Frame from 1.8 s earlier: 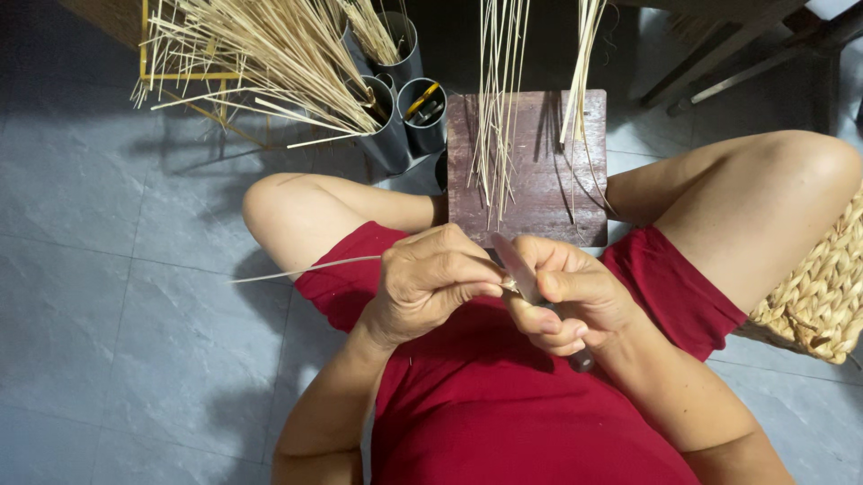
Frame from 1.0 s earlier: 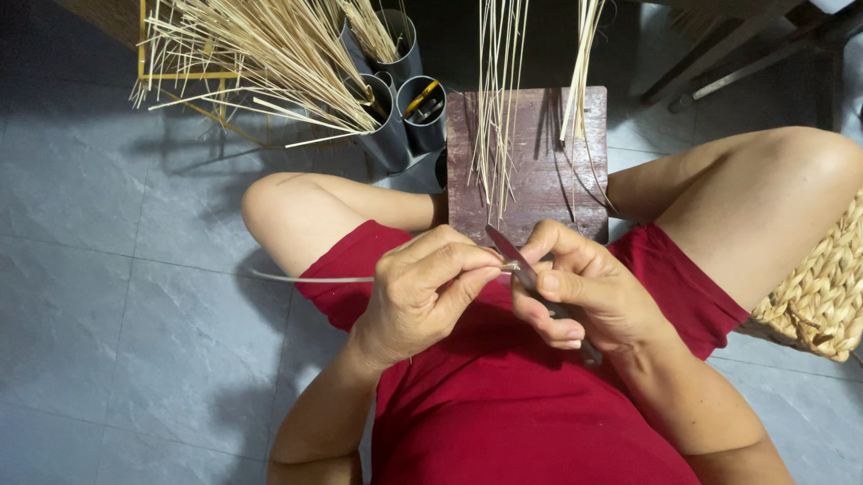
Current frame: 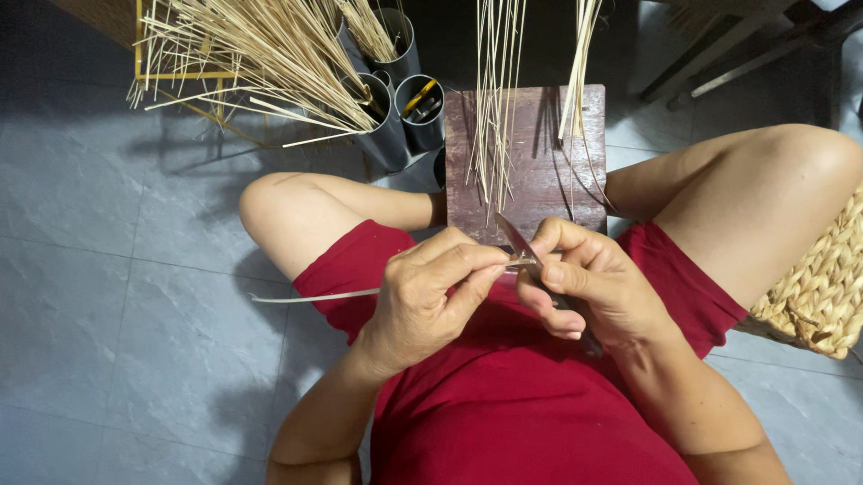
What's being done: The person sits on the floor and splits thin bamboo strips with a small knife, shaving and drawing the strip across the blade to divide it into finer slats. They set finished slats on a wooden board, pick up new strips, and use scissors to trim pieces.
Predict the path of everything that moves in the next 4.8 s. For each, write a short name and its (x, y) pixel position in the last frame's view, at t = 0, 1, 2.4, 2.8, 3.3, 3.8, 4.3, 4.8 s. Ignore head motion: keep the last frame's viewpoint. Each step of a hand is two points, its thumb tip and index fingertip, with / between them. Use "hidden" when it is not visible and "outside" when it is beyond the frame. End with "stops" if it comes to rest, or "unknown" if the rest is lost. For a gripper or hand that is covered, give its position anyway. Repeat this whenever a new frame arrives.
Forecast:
small knife with black handle: (545, 283) (539, 277) hidden (648, 382) (614, 396) (580, 410) (624, 289) (612, 313)
long thin bamboo strip: (376, 291) (383, 281) (410, 345) (404, 322) (502, 378) (519, 384) (516, 313) (529, 275)
left hand: (498, 265)/(498, 253) (501, 263)/(500, 254) (476, 465)/(489, 461) (500, 428)/(509, 433) (513, 399)/(503, 364) (523, 397)/(514, 365) (510, 324)/(503, 302) (525, 279)/(514, 268)
right hand: (553, 266)/(541, 260) (548, 252)/(526, 257) (662, 438)/(640, 439) (684, 373)/(663, 380) (739, 283)/(696, 259) (613, 412)/(569, 392) (653, 298)/(617, 272) (631, 320)/(598, 235)

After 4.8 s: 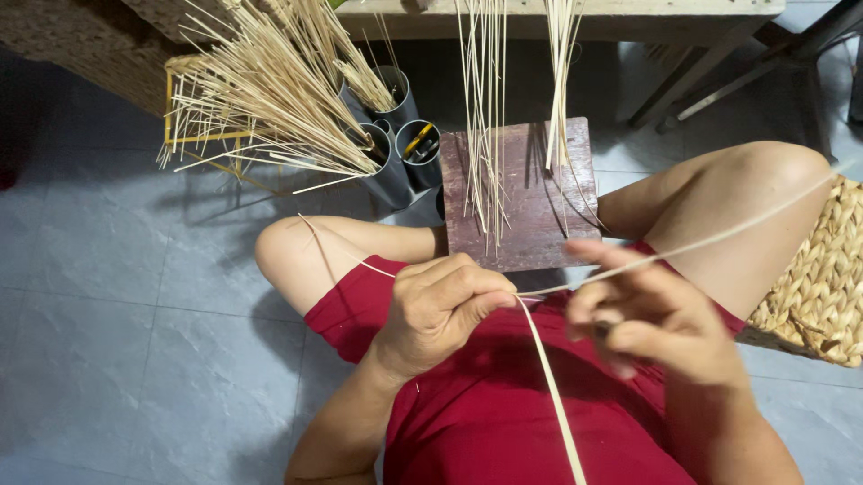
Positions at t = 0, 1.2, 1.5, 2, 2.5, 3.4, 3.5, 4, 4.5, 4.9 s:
small knife with black handle: (603, 327) (566, 277) (581, 257) (592, 253) (581, 250) (558, 241) (557, 241) (572, 225) (550, 234) (560, 225)
long thin bamboo strip: (519, 295) (527, 249) (519, 237) (530, 220) (536, 215) (532, 211) (527, 212) (516, 204) (516, 209) (508, 205)
left hand: (514, 298)/(504, 288) (514, 250)/(515, 241) (500, 235)/(505, 231) (526, 219)/(524, 218) (505, 213)/(505, 213) (499, 209)/(506, 206) (500, 209)/(503, 208) (509, 201)/(511, 199) (490, 210)/(500, 207) (499, 205)/(505, 202)
right hand: (621, 333)/(583, 254) (569, 272)/(543, 240) (587, 248)/(562, 224) (594, 238)/(570, 206) (580, 233)/(558, 208) (556, 227)/(534, 208) (558, 228)/(534, 211) (574, 205)/(562, 187) (549, 220)/(529, 200) (558, 207)/(540, 188)

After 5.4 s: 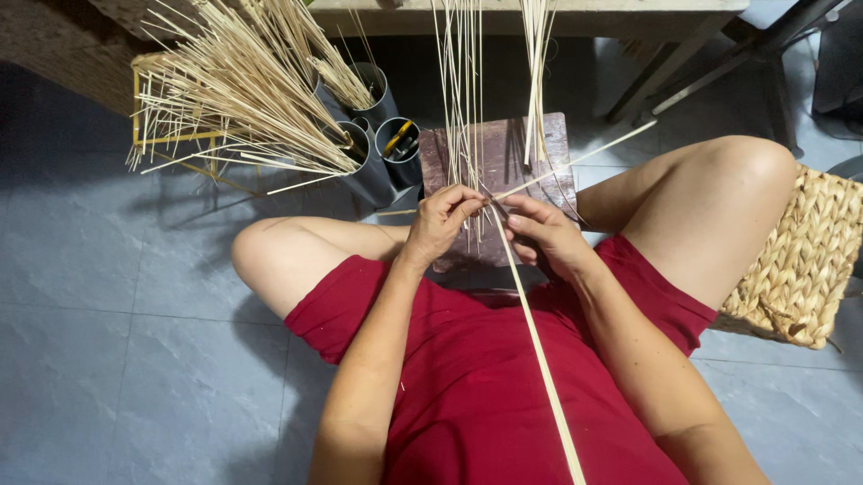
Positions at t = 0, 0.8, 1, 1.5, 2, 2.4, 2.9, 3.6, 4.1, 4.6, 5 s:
small knife with black handle: (519, 236) (522, 224) (519, 231) (525, 216) (518, 230) (519, 227) (520, 226) (518, 221) (518, 230) stops
right hand: (513, 219)/(497, 199) (514, 209)/(498, 189) (505, 212)/(489, 194) (513, 200)/(498, 181) (496, 209)/(479, 186) (499, 200)/(481, 181) (496, 205)/(480, 184) (496, 197)/(480, 182) (492, 207)/(474, 190) (497, 201)/(478, 181) (492, 202)/(472, 185)

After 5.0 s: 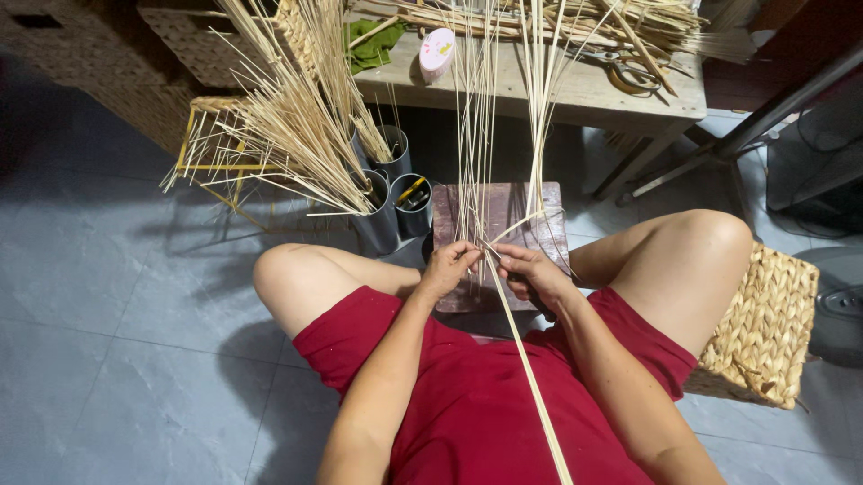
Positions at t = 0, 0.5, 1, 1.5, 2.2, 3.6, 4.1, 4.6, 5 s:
small knife with black handle: (516, 279) (517, 280) (520, 276) (519, 278) (521, 279) (520, 276) (526, 260) (527, 205) (521, 229)
long thin bamboo strip: (487, 251) (486, 250) (486, 248) (486, 248) (489, 250) (494, 250) (473, 281) (434, 291) (450, 306)
curling bamboo slat: hidden hidden hidden hidden hidden hidden (539, 187) (567, 240) (592, 288)
left hand: (489, 243)/(492, 249) (490, 240)/(493, 249) (492, 237)/(495, 248) (492, 240)/(493, 250) (494, 239)/(497, 249) (495, 244)/(495, 252) (482, 235)/(481, 222) (476, 200)/(498, 209) (512, 231)/(508, 243)
right hand: (494, 252)/(476, 236) (493, 252)/(476, 237) (497, 248)/(481, 233) (493, 252)/(475, 236) (493, 249)/(476, 237) (494, 248)/(480, 236) (500, 228)/(491, 210) (525, 207)/(523, 179) (519, 228)/(513, 197)

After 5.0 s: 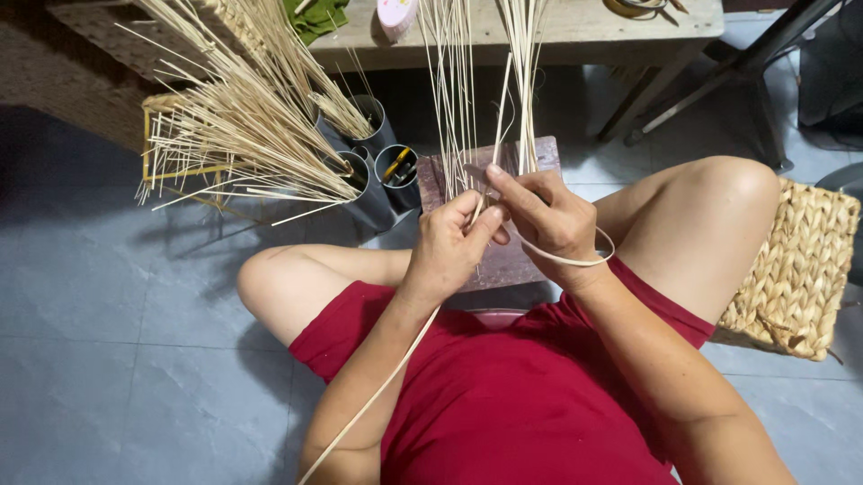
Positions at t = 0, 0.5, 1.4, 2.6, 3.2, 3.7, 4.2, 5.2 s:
small knife with black handle: (510, 205) (500, 209) (568, 187) (473, 229) (559, 199) (543, 141) (656, 81) hidden
long thin bamboo strip: (442, 296) (448, 308) (416, 312) (412, 256) (374, 223) (461, 239) (517, 181) (536, 162)
curling bamboo slat: (593, 263) (589, 274) (607, 175) (514, 198) (504, 169) (518, 146) (630, 89) hidden
left hand: (500, 207)/(499, 219) (477, 231)/(480, 256) (441, 266)/(460, 284) (410, 175)/(428, 180) (354, 145)/(375, 136) (498, 162)/(518, 181) (479, 240)/(497, 251) (486, 199)/(497, 188)
right hand: (509, 202)/(496, 172) (491, 219)/(503, 161) (553, 148)/(547, 116) (464, 205)/(441, 189) (535, 204)/(533, 194) (512, 140)/(504, 133) (637, 19)/(635, 26) unknown

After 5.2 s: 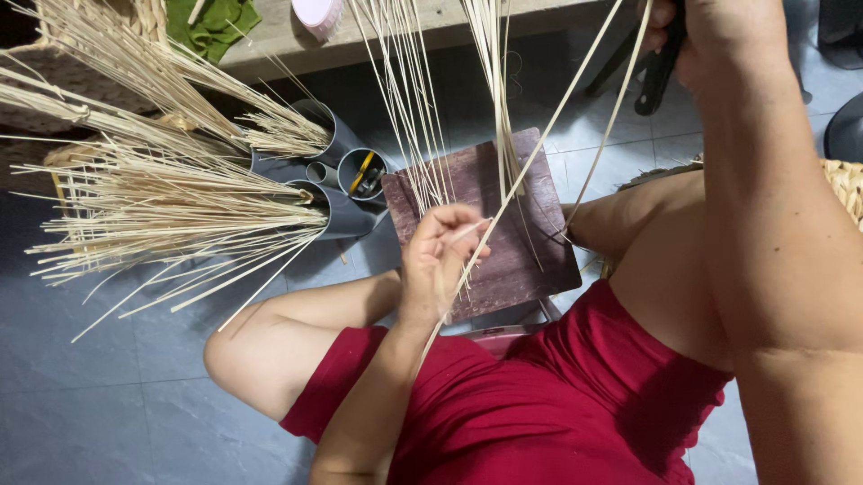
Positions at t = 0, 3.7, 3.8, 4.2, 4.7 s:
small knife with black handle: hidden (809, 19) (813, 14) outside (663, 38)
long thin bamboo strip: (519, 178) (650, 137) (589, 138) (388, 143) hidden
curling bamboo slat: hidden (687, 57) (697, 65) (741, 104) (617, 77)
left hand: (466, 228)/(476, 213) (465, 265)/(484, 259) (427, 254)/(446, 248) (398, 174)/(408, 156) (470, 188)/(456, 161)

